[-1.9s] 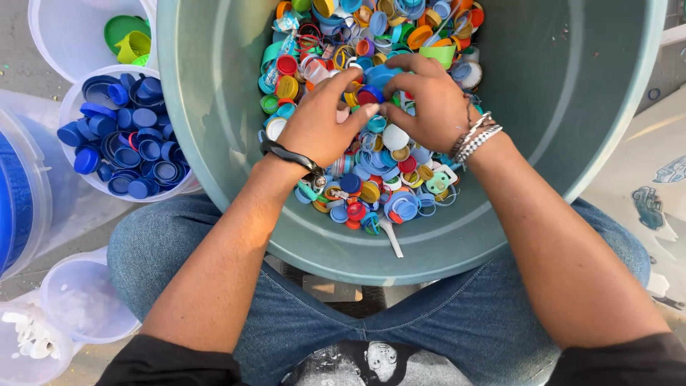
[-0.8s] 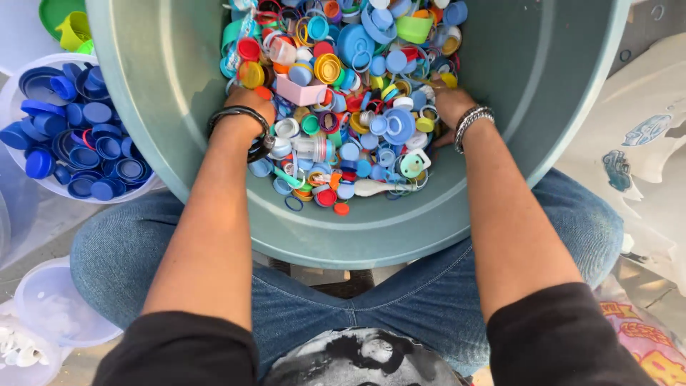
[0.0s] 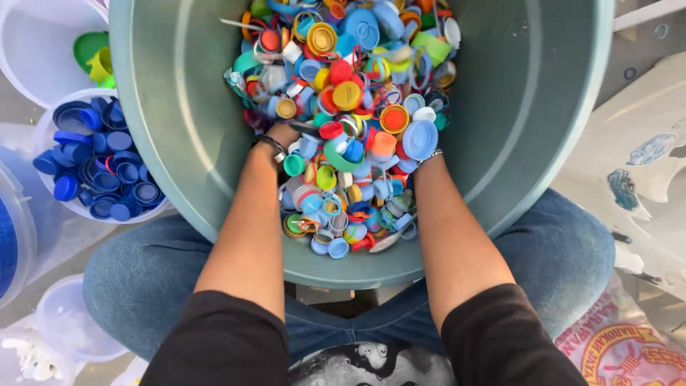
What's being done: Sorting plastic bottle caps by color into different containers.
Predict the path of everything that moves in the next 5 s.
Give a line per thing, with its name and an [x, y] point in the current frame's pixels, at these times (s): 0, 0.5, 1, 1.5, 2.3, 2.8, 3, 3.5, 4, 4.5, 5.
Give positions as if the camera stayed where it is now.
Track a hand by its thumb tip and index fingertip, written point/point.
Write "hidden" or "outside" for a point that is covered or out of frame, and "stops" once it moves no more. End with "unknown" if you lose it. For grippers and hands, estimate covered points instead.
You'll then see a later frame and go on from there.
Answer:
pile of mixed bottle caps: [348, 118] [332, 129] [324, 87] [319, 82] [330, 77] [316, 79] [320, 82] [340, 81] stops
handful of dark blue caps: hidden hidden hidden hidden hidden hidden hidden [255, 55] [246, 43] hidden hidden
few dark blue caps: hidden hidden hidden hidden hidden hidden hidden hidden [386, 72] [434, 88] hidden
large light blue lid: [420, 139] [433, 137] [396, 149] stops
left hand: [306, 133]/[309, 133] [257, 80]/[275, 37] [296, 112]/[310, 92] [271, 122]/[272, 87] [283, 84]/[253, 59] [270, 84]/[273, 64] [267, 81]/[276, 61] [257, 38]/[264, 27] [272, 36]/[276, 31] [357, 107]/[343, 97] [335, 119]/[315, 112]
right hand: [412, 92]/[393, 91] [380, 58]/[376, 39] [360, 93]/[350, 78] [351, 101]/[338, 75] [307, 150]/[301, 116] [321, 122]/[329, 100] [336, 101]/[319, 86] [309, 95]/[316, 83] [392, 45]/[380, 65] [420, 99]/[439, 92] [413, 120]/[410, 94]

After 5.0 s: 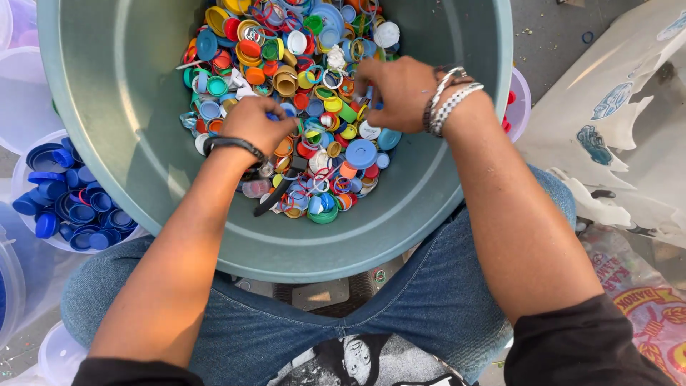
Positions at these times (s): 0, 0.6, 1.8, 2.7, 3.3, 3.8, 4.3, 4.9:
handful of dark blue caps: hidden [267, 158] [267, 123] [278, 129] [276, 118] [269, 112] [272, 117] [310, 147]
few dark blue caps: hidden hidden [333, 100] hidden hidden [416, 98] [397, 113] [370, 135]
large light blue lid: [361, 153] [361, 153] [361, 153] [361, 153] [361, 153] [361, 153] [372, 126] hidden
left hand: [301, 129]/[283, 125] [266, 143]/[287, 142] [281, 91]/[297, 104] [304, 121]/[307, 126] [304, 125]/[284, 104] [300, 117]/[281, 99] [302, 125]/[282, 102] [336, 170]/[331, 126]
right hand: [370, 120]/[364, 96] [338, 145]/[338, 142] [298, 120]/[302, 100] [397, 87]/[395, 64] [407, 91]/[409, 94] [405, 121]/[406, 98] [376, 171]/[365, 153] [348, 167]/[349, 157]

